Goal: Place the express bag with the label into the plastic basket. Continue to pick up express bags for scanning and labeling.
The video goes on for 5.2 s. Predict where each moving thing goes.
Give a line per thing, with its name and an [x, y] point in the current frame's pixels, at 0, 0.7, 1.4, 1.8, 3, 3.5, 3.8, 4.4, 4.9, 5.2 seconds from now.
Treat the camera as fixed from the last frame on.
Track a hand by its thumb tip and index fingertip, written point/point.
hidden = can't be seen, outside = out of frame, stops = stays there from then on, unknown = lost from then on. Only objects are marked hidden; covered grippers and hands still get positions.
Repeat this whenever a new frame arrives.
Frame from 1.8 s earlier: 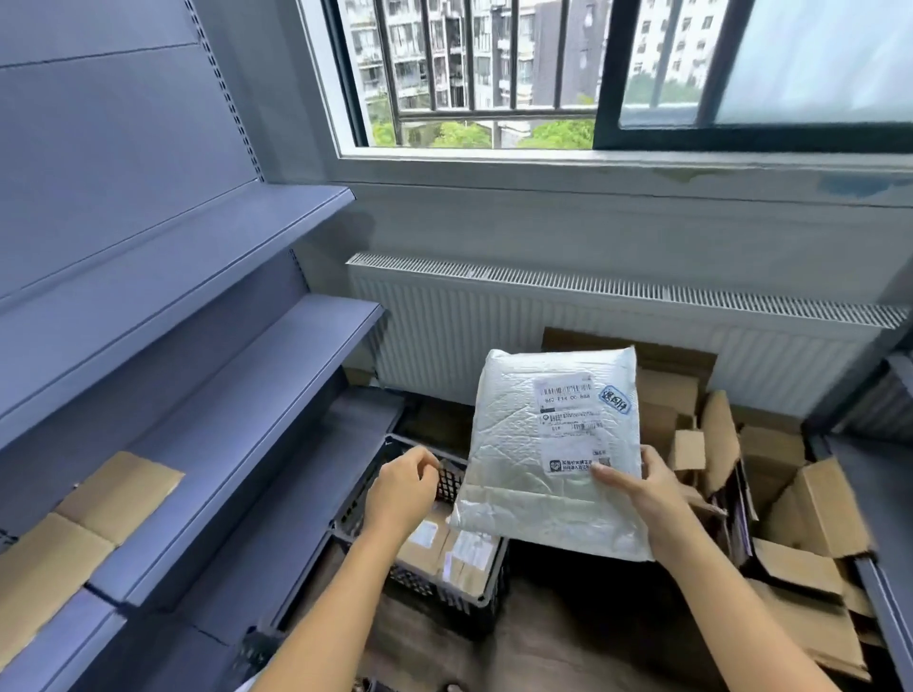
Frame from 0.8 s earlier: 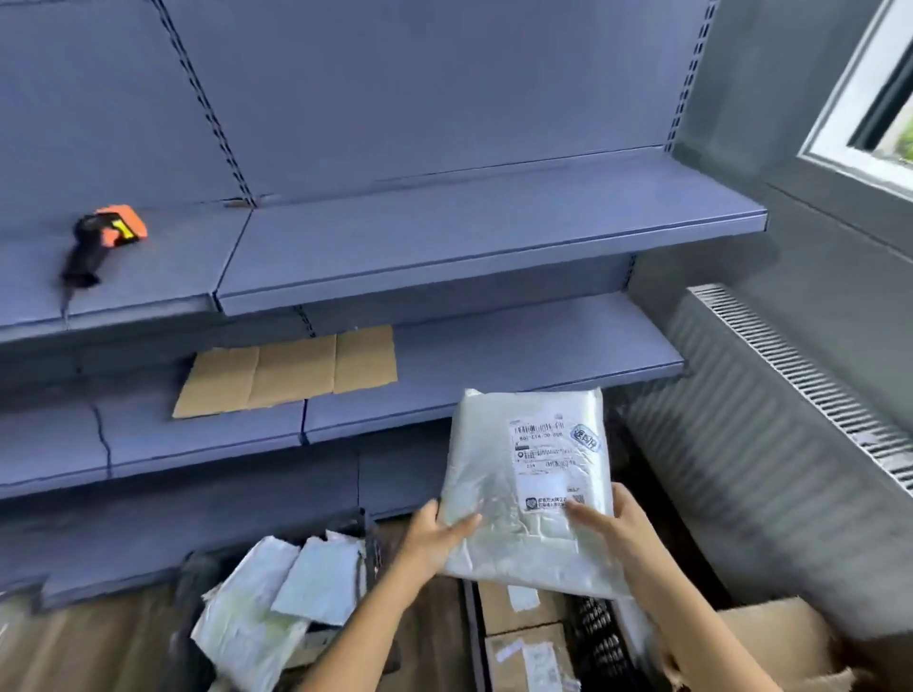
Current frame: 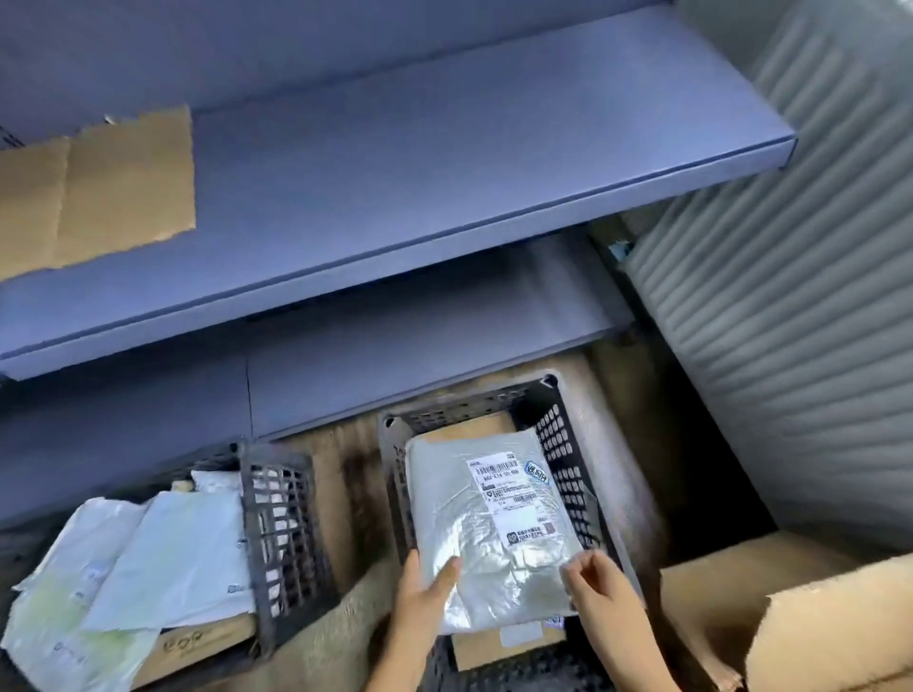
white padded mailer bag: [492, 525] [486, 485] outside outside outside outside outside hidden hidden hidden
yellow-stained white mailer bag: [68, 599] [68, 599] [68, 599] [68, 599] [68, 624] [72, 626] outside outside hidden hidden
left hand: [468, 551]/[427, 543] [459, 525]/[446, 533] [396, 548]/[406, 546] [255, 652]/[262, 642] outside outside outside outside unknown
right hand: [559, 573]/[571, 590] [517, 552]/[523, 563] [435, 550]/[435, 561] [273, 618]/[276, 625] [102, 657]/[122, 649] [69, 651]/[89, 651] outside unknown

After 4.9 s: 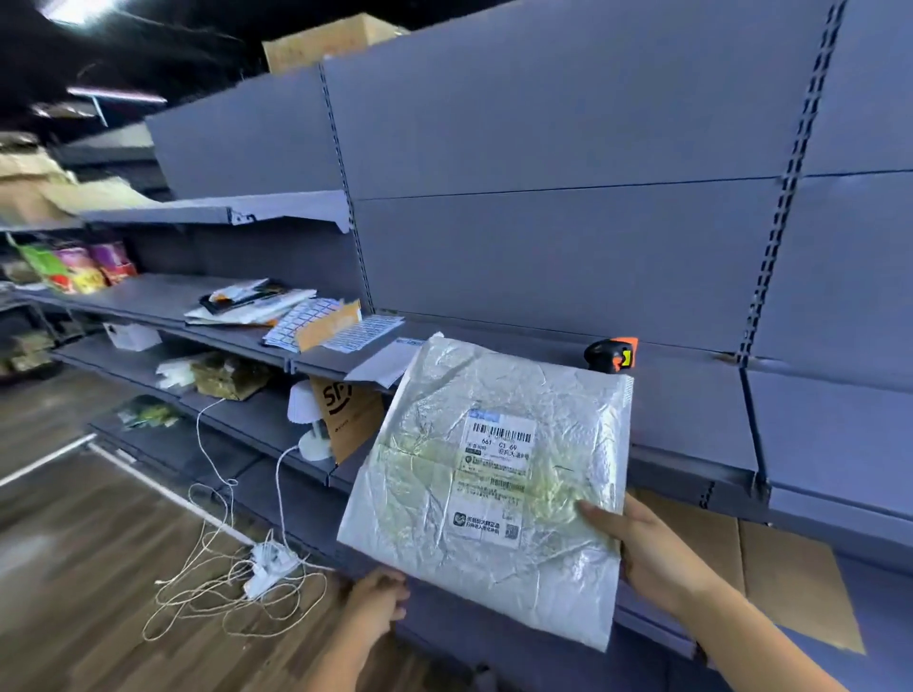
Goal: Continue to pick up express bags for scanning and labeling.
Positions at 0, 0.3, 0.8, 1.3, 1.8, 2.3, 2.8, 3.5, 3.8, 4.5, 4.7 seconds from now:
yellow-stained white mailer bag: [494, 482] [468, 442] [424, 396] [469, 362] [464, 319] [470, 313] [495, 327] [498, 327] [500, 334] [490, 355] [492, 365]
black and orange barcode scanner: [612, 355] [612, 355] [612, 355] [602, 353] [592, 352] [621, 366] [519, 314] [527, 312] [613, 355] [581, 353] [581, 353]
left hand: [401, 599]/[404, 593] [373, 549]/[378, 541] [321, 433]/[332, 436] [376, 326]/[385, 334] [430, 300]/[434, 307] [443, 291]/[457, 304] [478, 314]/[480, 315] [480, 318]/[482, 323] [479, 315]/[484, 324] [469, 333]/[459, 335] [464, 344]/[453, 341]
right hand: [573, 504]/[561, 484] [531, 458]/[529, 449] [463, 412]/[463, 402] [511, 374]/[514, 365] [551, 340]/[553, 337] [587, 381]/[611, 373] [497, 325]/[497, 313] [516, 326]/[518, 318] [595, 390]/[613, 382] [536, 343]/[547, 336] [540, 363]/[546, 364]

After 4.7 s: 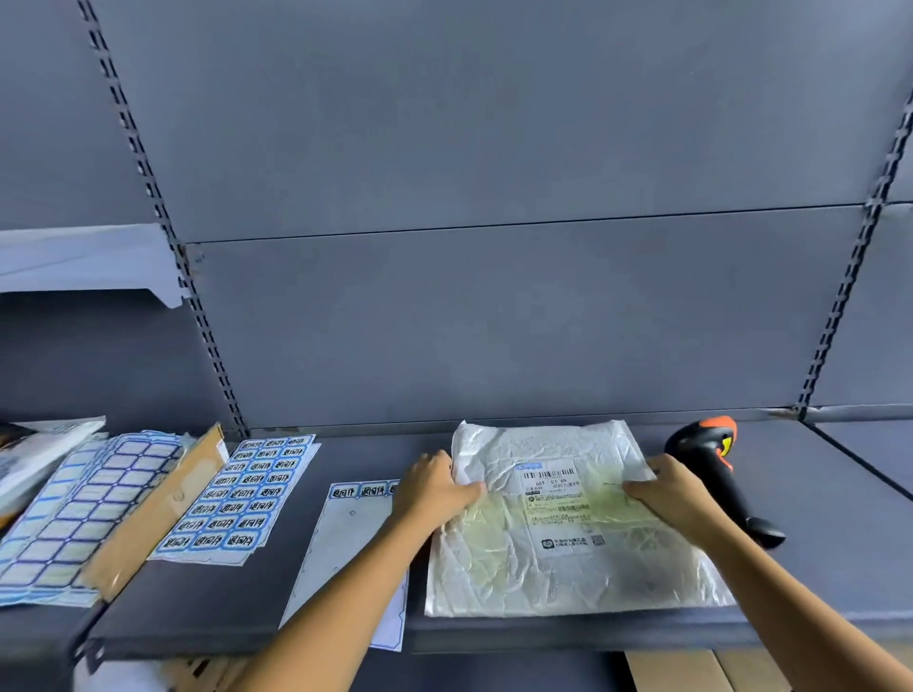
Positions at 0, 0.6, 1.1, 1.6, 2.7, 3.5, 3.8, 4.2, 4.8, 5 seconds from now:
small blue-bordered sticker: [395, 488] [395, 488] hidden hidden hidden hidden hidden hidden [430, 479] [429, 475]
nearly empty sticker backing sheet: [349, 559] [366, 570] [370, 578] [373, 577] [372, 578] [375, 580] [374, 577] [375, 574] [366, 577] [367, 577]
left hand: [480, 481]/[450, 476] [407, 506]/[399, 465] [410, 491]/[411, 493] [406, 492]/[418, 477] [410, 490]/[413, 494] [408, 488]/[412, 490] [400, 481]/[404, 488] [378, 473]/[382, 480] [418, 476]/[417, 482] [421, 478]/[421, 481]
right hand: [623, 488]/[636, 490] [423, 498]/[423, 489] [416, 488]/[417, 498] [417, 481]/[422, 498] [425, 495]/[427, 503] [422, 494]/[428, 504] [425, 496]/[427, 501] [428, 496]/[429, 499] [438, 468]/[437, 495] [438, 474]/[441, 492]

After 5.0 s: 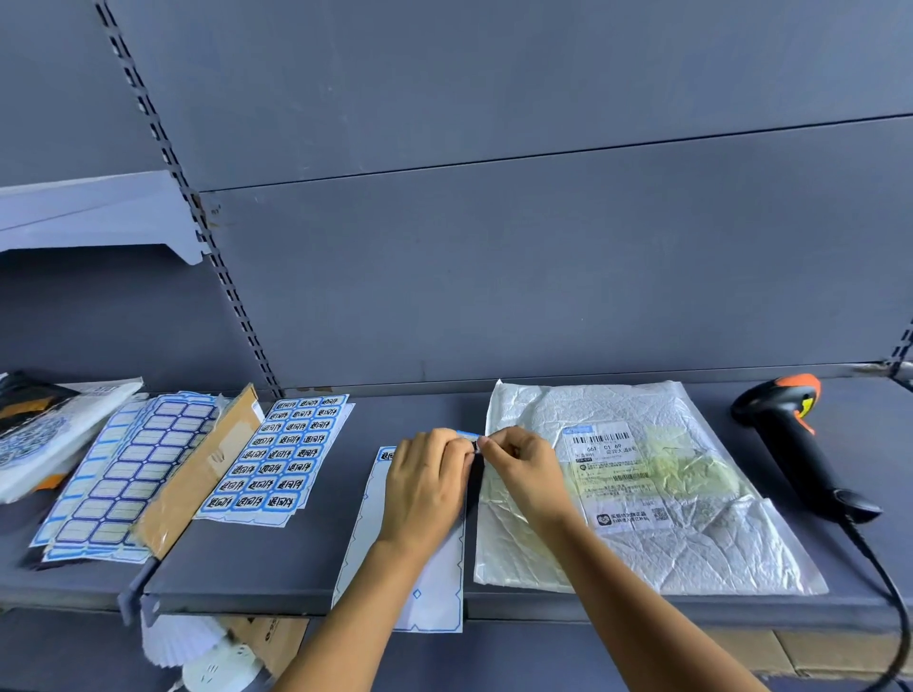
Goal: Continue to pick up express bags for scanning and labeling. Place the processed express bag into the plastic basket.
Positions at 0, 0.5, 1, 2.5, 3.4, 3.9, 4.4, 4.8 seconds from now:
small blue-bordered sticker: [472, 439] [614, 383] [683, 433] [686, 434] outside hidden hidden hidden
nearly empty sticker backing sheet: [409, 539] [405, 519] [405, 519] [405, 519] [405, 519] hidden hidden hidden
left hand: [462, 442]/[463, 445] [500, 415]/[496, 424] [660, 461]/[657, 437] [663, 451]/[658, 439] [762, 536]/[767, 511] outside unknown
right hand: [479, 436]/[484, 456] [637, 384]/[628, 393] [712, 441]/[713, 466] [699, 448]/[746, 456] outside unknown

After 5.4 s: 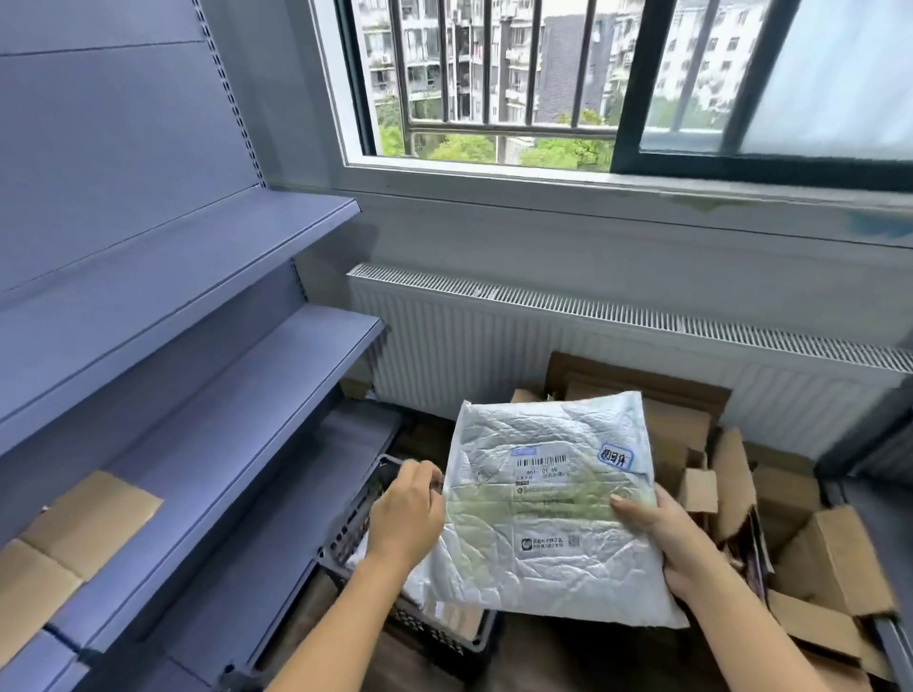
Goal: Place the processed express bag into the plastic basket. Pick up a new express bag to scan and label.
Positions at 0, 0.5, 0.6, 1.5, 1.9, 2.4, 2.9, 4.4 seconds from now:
yellow-stained white mailer bag: [552, 509] [470, 406] [456, 400] [412, 458] [425, 535] [459, 584] [446, 565] [414, 570]
small blue-bordered sticker: [615, 457] [501, 356] [479, 348] [404, 415] [421, 496] [460, 542] [453, 531] hidden
left hand: [431, 484]/[436, 477] [371, 426]/[374, 421] [361, 435]/[364, 430] [388, 492]/[371, 539] [408, 563]/[399, 574] [449, 613]/[442, 634] [461, 601]/[430, 575] outside
right hand: [604, 502]/[602, 479] [501, 387]/[495, 382] [485, 381]/[478, 374] [421, 423]/[414, 422] [425, 482]/[434, 478] [447, 533]/[453, 528] [465, 558]/[438, 558] outside

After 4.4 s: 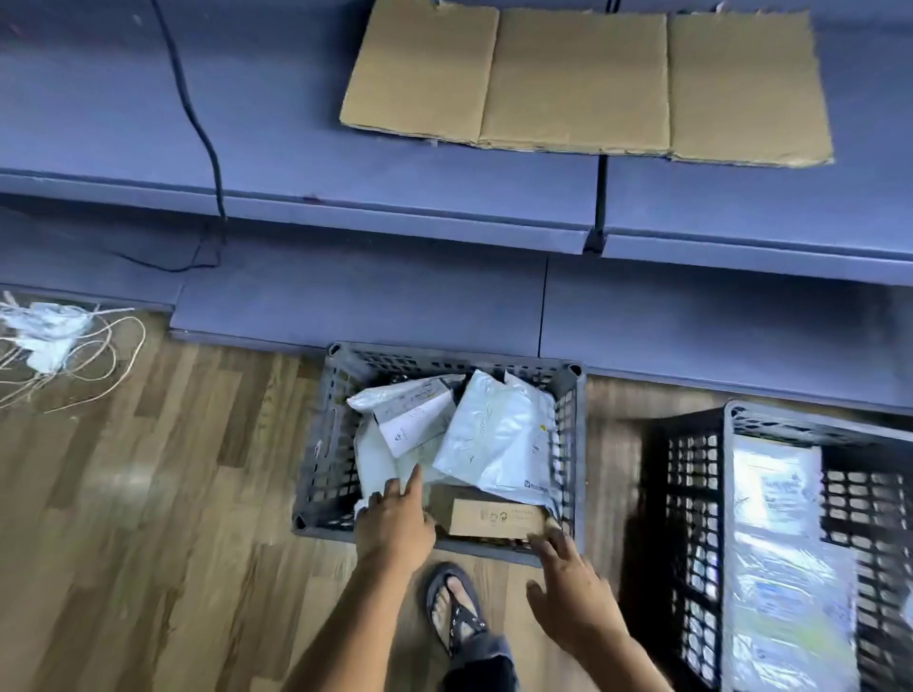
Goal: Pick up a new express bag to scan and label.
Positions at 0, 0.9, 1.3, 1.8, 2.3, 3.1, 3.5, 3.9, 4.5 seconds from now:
small pale blue-white mailer bag: [496, 435] [494, 437] [392, 402] hidden hidden hidden hidden hidden outside
left hand: [426, 504]/[417, 451] [474, 456]/[478, 452] [366, 444]/[377, 416] unknown
right hand: [528, 577]/[525, 524] [510, 526]/[512, 516] [498, 505]/[493, 513] [310, 124]/outside unknown

